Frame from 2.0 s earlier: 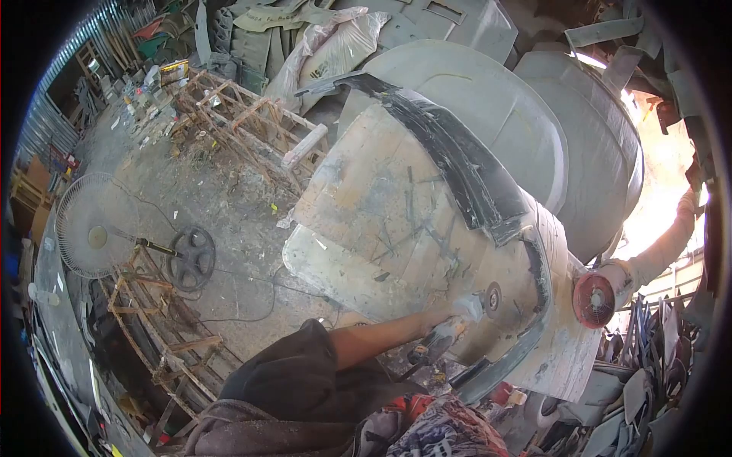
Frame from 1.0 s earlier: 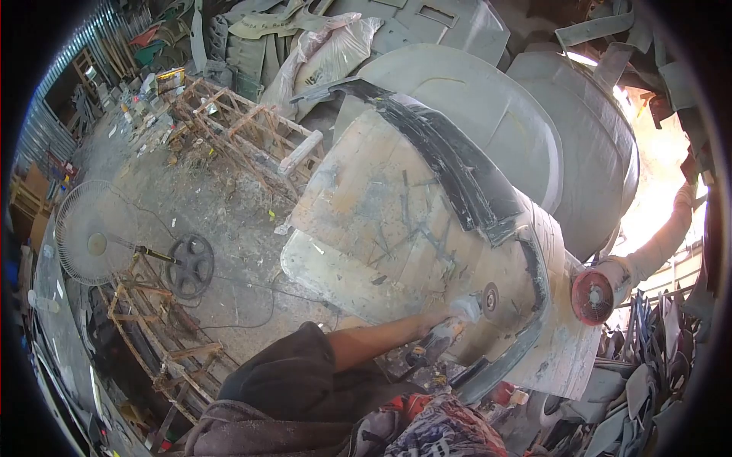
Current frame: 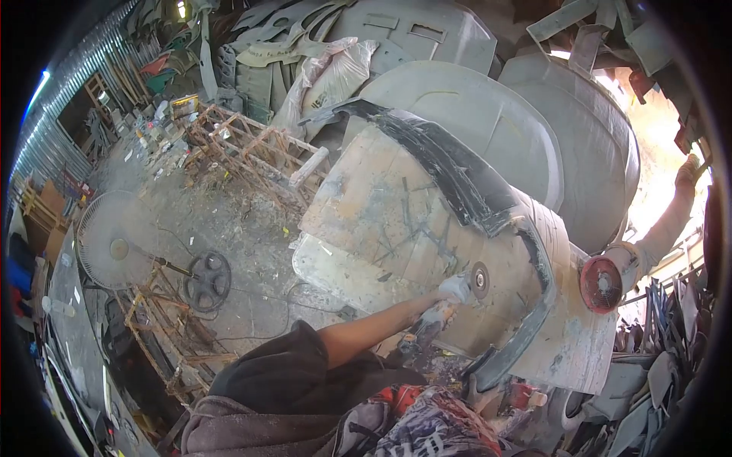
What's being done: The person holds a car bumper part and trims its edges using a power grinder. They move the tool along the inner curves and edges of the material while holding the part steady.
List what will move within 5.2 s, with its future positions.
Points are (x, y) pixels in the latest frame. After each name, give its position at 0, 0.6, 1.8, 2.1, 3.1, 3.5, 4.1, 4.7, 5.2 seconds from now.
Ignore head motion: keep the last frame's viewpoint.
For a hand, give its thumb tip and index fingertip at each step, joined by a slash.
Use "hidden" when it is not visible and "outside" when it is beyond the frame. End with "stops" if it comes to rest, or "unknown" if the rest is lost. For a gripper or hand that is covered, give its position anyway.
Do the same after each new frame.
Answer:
angle grinder: (444, 306) (429, 350) (388, 247) (385, 244) (372, 252) (364, 253) (367, 257) (372, 260) (376, 267)
dark gray car bumper part: (514, 222) (514, 222) (539, 253) (539, 247) (535, 245) (522, 234) (519, 226) (524, 230) (530, 239)
left hand: (455, 298)/(459, 308) (434, 341)/(441, 346) (393, 242)/(397, 250) (389, 239)/(392, 248) (376, 247)/(380, 256) (374, 249)/(377, 258) (376, 254)/(377, 264) (380, 258)/(382, 268) (378, 262)/(382, 273)
right hand: (474, 376)/(505, 377) (477, 419)/(496, 416) (408, 429)/(405, 436) (427, 416)/(425, 422) (419, 407)/(417, 413) (426, 376)/(427, 380) (435, 368)/(438, 370) (423, 386)/(427, 387) unknown

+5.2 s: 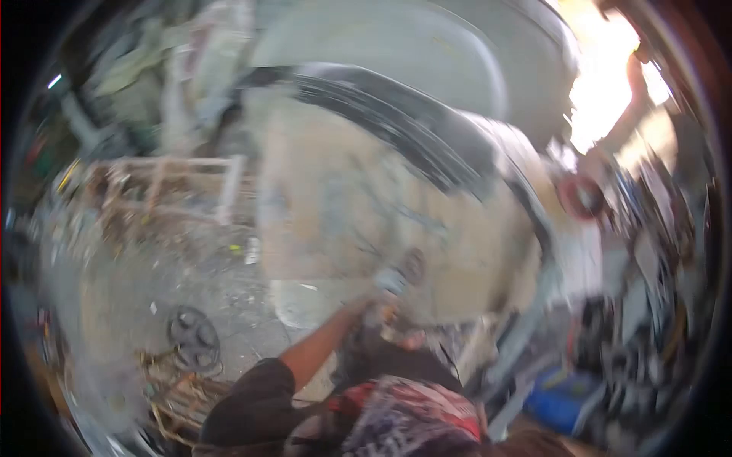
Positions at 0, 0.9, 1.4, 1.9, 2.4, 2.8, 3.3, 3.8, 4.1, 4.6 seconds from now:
angle grinder: (385, 302) (448, 293) (506, 299) (502, 300) (506, 301) (506, 302) (507, 304) (507, 304) (504, 299) (501, 300)
dark gray car bumper part: (524, 193) (542, 211) (540, 218) (544, 233) (543, 237) (543, 235) (543, 235) (544, 235) (544, 236) (547, 241)
left hand: (386, 297)/(394, 302) (458, 287)/(457, 292) (516, 289)/(513, 297) (511, 288)/(511, 297) (513, 288)/(515, 297) (512, 286)/(518, 297) (512, 288)/(518, 300) (512, 289)/(518, 300) (512, 286)/(514, 297) (512, 294)/(510, 301)

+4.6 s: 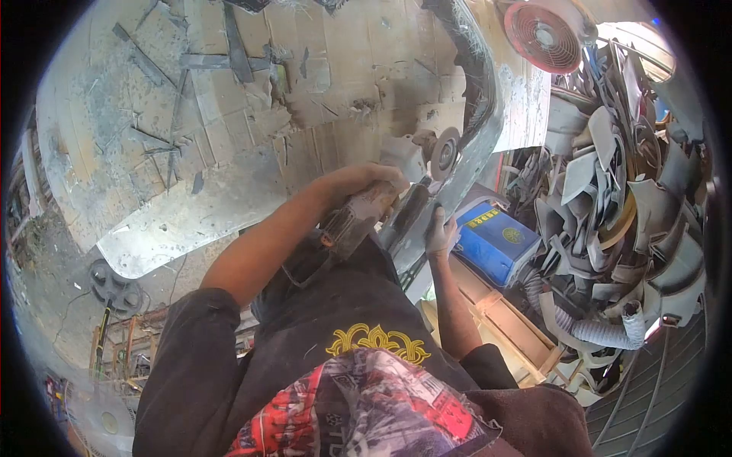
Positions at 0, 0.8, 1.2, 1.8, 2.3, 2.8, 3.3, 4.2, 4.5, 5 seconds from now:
angle grinder: (382, 190) (380, 181) (382, 175) (381, 171) (393, 149) (395, 147) (394, 146) (391, 146) (388, 147) (386, 152)
left hand: (404, 181)/(403, 190) (400, 170)/(401, 183) (400, 167)/(399, 179) (399, 163)/(397, 176) (407, 144)/(409, 152) (412, 142)/(412, 149) (410, 141)/(416, 145) (407, 142)/(413, 142) (405, 146)/(410, 142) (401, 149)/(404, 151)

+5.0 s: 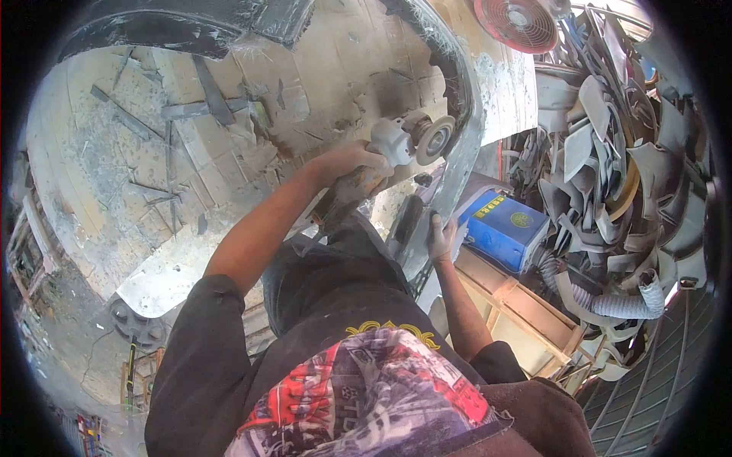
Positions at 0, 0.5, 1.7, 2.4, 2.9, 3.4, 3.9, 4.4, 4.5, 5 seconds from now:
angle grinder: (371, 173) (368, 179) (369, 195) (342, 206) (360, 196) (374, 189) (375, 177) stops
dark gray car bumper part: (462, 75) (462, 77) (461, 79) (430, 33) (437, 35) (458, 74) stops
left hand: (384, 168)/(388, 168) (382, 178)/(387, 177) (389, 181)/(392, 193) (378, 179)/(381, 193) (381, 178)/(389, 193) (390, 176)/(392, 189) (390, 167)/(392, 181) stops

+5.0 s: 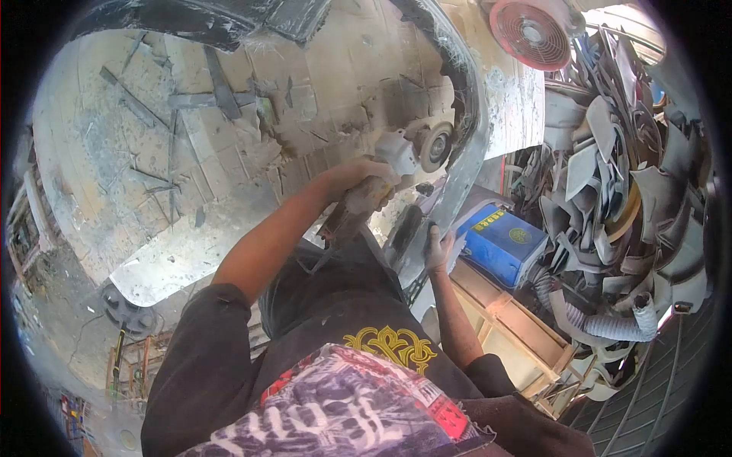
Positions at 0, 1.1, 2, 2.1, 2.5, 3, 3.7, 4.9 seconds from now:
angle grinder: (376, 183) (387, 169) (378, 169) (377, 170) (373, 171) (365, 173) (365, 180) (302, 214)
left hand: (396, 177)/(394, 188) (405, 164)/(406, 173) (397, 166)/(399, 164) (394, 167)/(397, 164) (394, 174)/(394, 165) (385, 173)/(388, 165) (387, 183)/(391, 166) (314, 209)/(319, 205)
right hand: (432, 225)/(436, 218) (430, 225)/(434, 218) (429, 225)/(432, 218) (430, 225)/(433, 217) (429, 225)/(432, 218) (430, 225)/(433, 218) (430, 224)/(432, 218) (435, 120)/(436, 116)

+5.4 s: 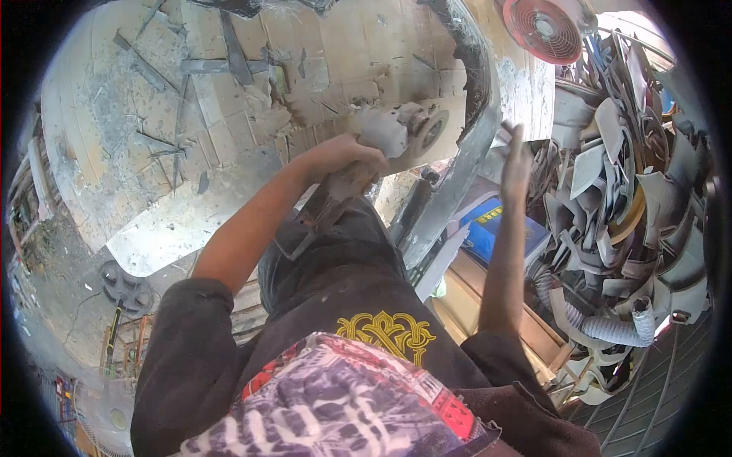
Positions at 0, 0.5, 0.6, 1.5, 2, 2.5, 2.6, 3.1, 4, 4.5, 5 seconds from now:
angle grinder: (358, 169) (377, 177) (377, 178) (369, 178) (369, 175) (374, 176) (374, 176) (378, 168) (385, 149) stops
dark gray car bumper part: (482, 71) (484, 77) (483, 77) (469, 85) (466, 87) (469, 92) (470, 93) (472, 92) (474, 86) stops
left hand: (382, 163)/(382, 159) (399, 170)/(397, 177) (398, 171)/(397, 179) (387, 173)/(390, 175) (384, 169)/(391, 175) (388, 172)/(394, 177) (388, 172)/(394, 177) (391, 166)/(393, 165) (400, 149)/(402, 148) (403, 144)/(403, 138) (396, 147)/(396, 139)
right hand: (520, 126)/(506, 120) (479, 154)/(470, 148) (479, 153)/(470, 147) (484, 158)/(468, 148) (485, 157)/(473, 146) unknown

